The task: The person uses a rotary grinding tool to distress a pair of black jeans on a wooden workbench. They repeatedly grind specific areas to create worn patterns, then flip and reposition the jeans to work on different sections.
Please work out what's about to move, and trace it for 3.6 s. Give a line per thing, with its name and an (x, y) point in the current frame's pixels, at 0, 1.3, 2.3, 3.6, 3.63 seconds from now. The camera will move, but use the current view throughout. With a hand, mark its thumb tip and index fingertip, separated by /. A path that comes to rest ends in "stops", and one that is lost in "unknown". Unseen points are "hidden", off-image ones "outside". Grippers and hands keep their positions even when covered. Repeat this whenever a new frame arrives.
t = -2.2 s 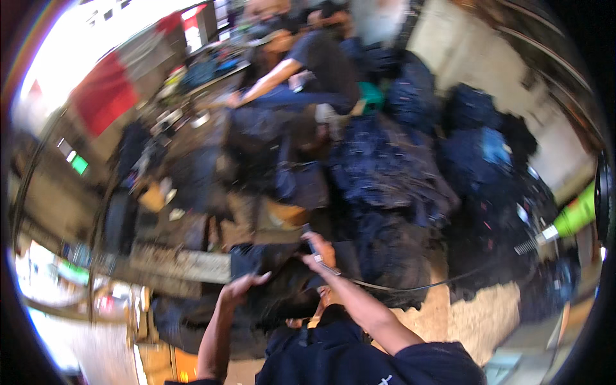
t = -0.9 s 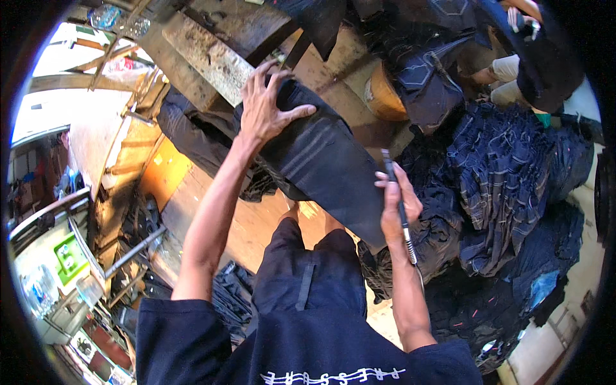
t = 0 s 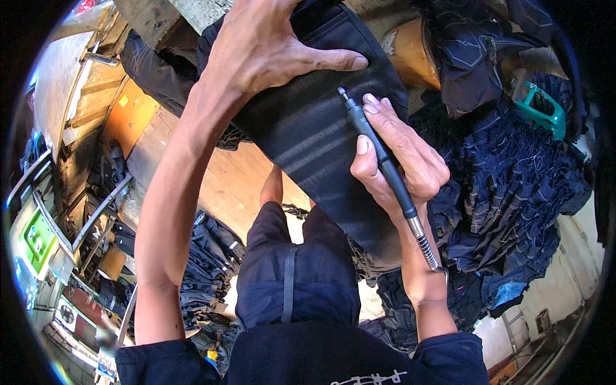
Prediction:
rotary grinder handpiece with flexible shaft: (383, 162) (394, 161) (403, 176) (390, 194) (399, 197)
black jeans: (313, 130) (320, 133) (323, 141) (321, 150) (321, 153)
left hand: (357, 66)/outside (359, 63)/outside (359, 60)/outside (369, 50)/outside (374, 46)/outside
right hand: (368, 134)/(371, 104) (378, 138)/(382, 107) (390, 156)/(401, 126) (379, 178)/(392, 142) (387, 187)/(399, 149)

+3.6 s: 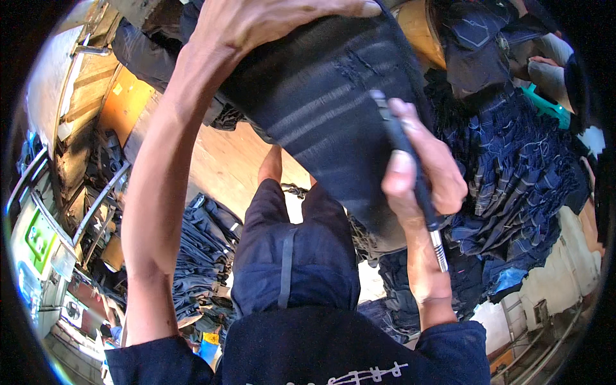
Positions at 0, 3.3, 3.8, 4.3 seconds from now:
rotary grinder handpiece with flexible shaft: (409, 166) (375, 195) (378, 205) (415, 210)
black jeans: (322, 116) hidden hidden (311, 93)
right hand: (395, 153)/(408, 113) (363, 169)/(368, 139) (369, 181)/(371, 152) (405, 201)/(414, 166)

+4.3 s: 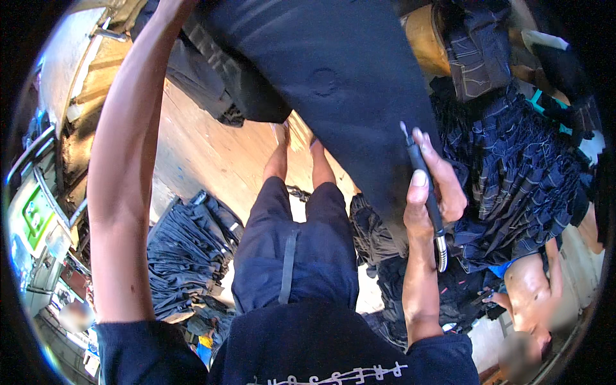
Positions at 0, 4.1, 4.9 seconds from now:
rotary grinder handpiece with flexible shaft: (424, 183) (418, 203) (435, 240)
black jeans: (322, 77) (321, 92) (330, 63)
right hand: (414, 172)/(421, 140) (413, 189)/(422, 166) (428, 208)/(448, 206)

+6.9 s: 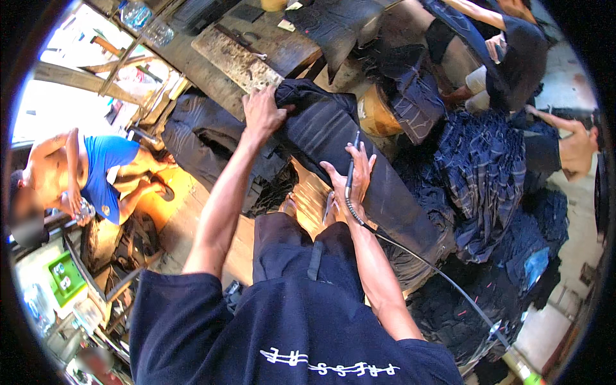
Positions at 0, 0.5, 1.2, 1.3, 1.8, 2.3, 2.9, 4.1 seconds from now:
rotary grinder handpiece with flexible shaft: (351, 173) (351, 162) (335, 158) (335, 158) (339, 161) (334, 152) (338, 149) (344, 162)
black jeans: (342, 149) (326, 142) (319, 130) (320, 131) (320, 135) (317, 130) (315, 141) (321, 142)
left hand: (292, 107)/(276, 89) (299, 97)/(278, 91) stops
right hand: (326, 164)/(347, 149) (341, 155)/(339, 142) (321, 150)/(318, 139) (324, 150)/(320, 140) (329, 156)/(327, 145) (322, 146)/(318, 136) (327, 142)/(324, 130) (335, 156)/(332, 144)

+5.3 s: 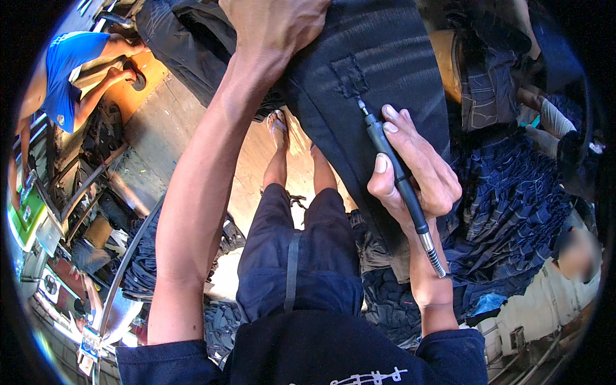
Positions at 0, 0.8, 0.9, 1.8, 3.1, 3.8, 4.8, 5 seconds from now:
rotary grinder handpiece with flexible shaft: (397, 175) (405, 150) (407, 149) (413, 175) (430, 214) (430, 215) (436, 221) (437, 224)
black jeans: (361, 96) (354, 100) (354, 101) (362, 101) (357, 112) (355, 123) (353, 132) (356, 134)
right hand: (385, 150)/(392, 125) (390, 117)/(396, 89) (394, 114)/(400, 84) (395, 147)/(409, 117) (423, 189)/(431, 171) (426, 194)/(432, 170) (429, 198)/(437, 172) (431, 202)/(439, 178)

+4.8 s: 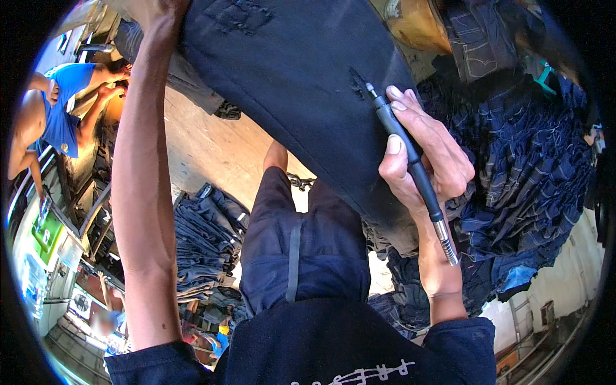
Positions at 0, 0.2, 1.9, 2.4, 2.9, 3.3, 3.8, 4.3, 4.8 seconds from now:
rotary grinder handpiece with flexible shaft: (412, 162) (416, 166) (383, 197) (387, 208) (415, 213) (430, 216) (444, 322) (393, 270) (395, 273)
black jeans: (303, 82) (307, 83) hidden hidden (303, 70) (327, 55) (428, 247) (301, 185) (170, 161)
right hand: (394, 130)/(398, 96) (400, 138)/(404, 104) (372, 175)/(375, 149) (375, 184)/(379, 161) (419, 210)/(427, 177) (453, 197)/(451, 189) (470, 316)/(472, 313) (411, 256)/(414, 247) (404, 256)/(408, 240)

